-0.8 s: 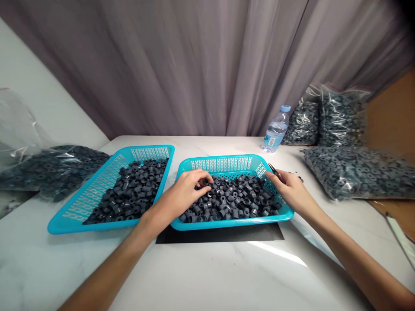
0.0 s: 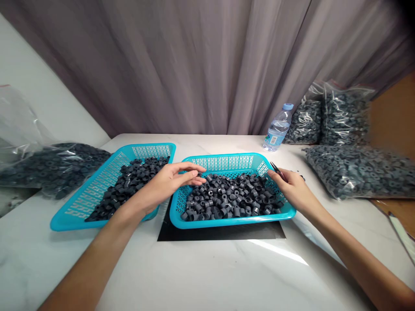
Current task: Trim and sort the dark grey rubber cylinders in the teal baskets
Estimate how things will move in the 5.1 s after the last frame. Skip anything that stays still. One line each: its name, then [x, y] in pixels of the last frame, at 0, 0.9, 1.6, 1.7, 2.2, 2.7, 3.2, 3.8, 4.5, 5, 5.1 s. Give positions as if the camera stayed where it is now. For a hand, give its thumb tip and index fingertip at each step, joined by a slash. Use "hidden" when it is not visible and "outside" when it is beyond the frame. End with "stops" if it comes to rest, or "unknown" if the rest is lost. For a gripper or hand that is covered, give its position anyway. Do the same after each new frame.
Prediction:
dark grey rubber cylinder: hidden [197, 185] [201, 174] [201, 175] [197, 182] [198, 187] hidden hidden hidden hidden hidden
left hand: [201, 173]/[206, 172] [200, 189]/[198, 192] [202, 177]/[202, 171] [201, 176]/[205, 168] [204, 174]/[212, 176] [204, 164]/[220, 184] [209, 186]/[197, 191] [147, 166]/[141, 170] [193, 191]/[189, 195] [142, 163]/[143, 164] [144, 168]/[142, 167]

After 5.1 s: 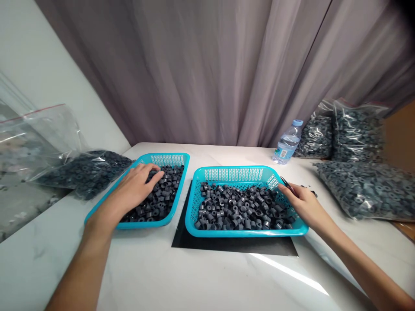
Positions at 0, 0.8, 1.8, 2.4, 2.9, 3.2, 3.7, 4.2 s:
left hand: [165, 174]/[162, 173] [154, 152]/[157, 151] [167, 167]/[165, 158] [251, 185]/[246, 186] [253, 188]/[248, 190] [249, 183]/[244, 188] [236, 188]/[231, 193] [233, 197]/[223, 200]

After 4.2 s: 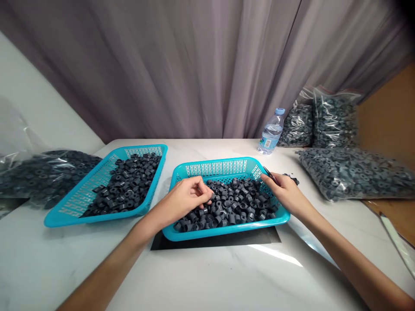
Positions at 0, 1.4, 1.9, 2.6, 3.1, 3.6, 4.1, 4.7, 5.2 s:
small metal snips: [270, 175] [270, 176] [268, 182] [248, 219] [285, 170] [284, 172] [244, 178] [235, 185] [241, 187]
dark grey rubber cylinder: [212, 195] [208, 196] [222, 198] [227, 201] [231, 202] hidden hidden hidden hidden
left hand: [214, 194]/[204, 198] [211, 186]/[222, 195] [221, 190]/[234, 192] [237, 196]/[244, 197] [233, 195]/[241, 198] [170, 156]/[169, 157] [133, 170]/[130, 162] [225, 202]/[222, 187] [223, 206]/[225, 198]
right hand: [261, 175]/[269, 188] [260, 177]/[275, 190] [255, 185]/[253, 183] [250, 206]/[237, 206] [279, 172]/[280, 175] [275, 170]/[275, 173] [238, 183]/[236, 178] [226, 194]/[228, 192] [227, 200]/[232, 195]

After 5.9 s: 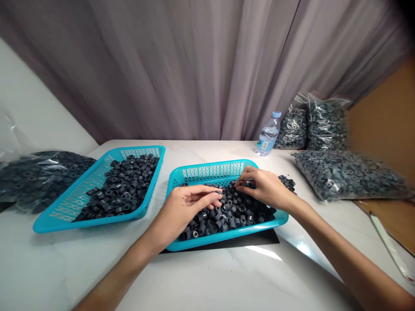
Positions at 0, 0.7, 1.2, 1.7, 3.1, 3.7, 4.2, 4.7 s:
small metal snips: [246, 181] [246, 180] [237, 192] [235, 194] [236, 200] [237, 192] [237, 193] [236, 198]
dark grey rubber cylinder: [219, 194] [213, 190] [217, 196] [218, 197] [225, 204] [219, 195] [220, 201] [221, 203]
left hand: [220, 195]/[223, 195] [214, 189]/[217, 189] [215, 188]/[224, 192] [215, 186]/[227, 192] [225, 203]/[223, 202] [219, 193]/[220, 201] [221, 199]/[224, 197] [226, 213]/[224, 198]
right hand: [239, 187]/[237, 188] [239, 183]/[240, 185] [229, 195]/[233, 198] [227, 198]/[231, 200] [228, 204]/[228, 204] [232, 199]/[231, 195] [230, 202]/[232, 196] [227, 207]/[230, 201]

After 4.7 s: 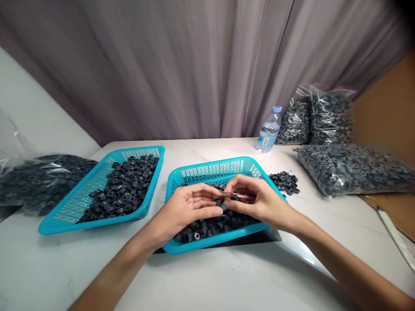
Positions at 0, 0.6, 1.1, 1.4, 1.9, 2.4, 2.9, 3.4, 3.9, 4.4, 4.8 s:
small metal snips: [235, 196] [234, 195] [232, 196] [240, 180] [253, 184] [258, 177] stops
left hand: [224, 212]/[223, 197] [224, 206]/[222, 197] [226, 208]/[226, 201] [224, 204]/[224, 199] [140, 164]/[139, 163] [215, 189]/[214, 192] [214, 189]/[212, 195] [210, 195]/[205, 197] [213, 206]/[212, 198] [212, 202]/[213, 201] [208, 196]/[212, 197]
right hand: [226, 205]/[229, 199] [233, 203]/[228, 197] [228, 201]/[225, 193] [234, 181]/[231, 181] [244, 186]/[243, 189] [256, 176]/[252, 177] [256, 177]/[252, 177] [255, 176]/[253, 179] stops

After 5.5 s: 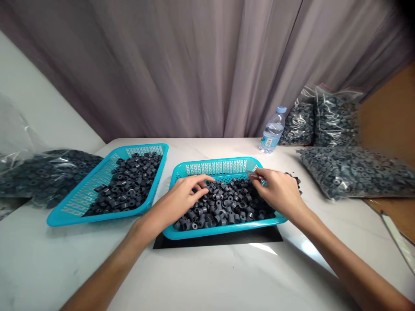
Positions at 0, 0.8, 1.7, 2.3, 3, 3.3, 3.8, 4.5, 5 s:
left hand: [210, 188]/[216, 183] [209, 187]/[208, 191] [203, 199]/[201, 196] [211, 184]/[209, 186] [221, 185]/[217, 189] [226, 187]/[221, 189] [218, 175]/[226, 179] [225, 182]/[208, 187] [226, 185]/[220, 190]

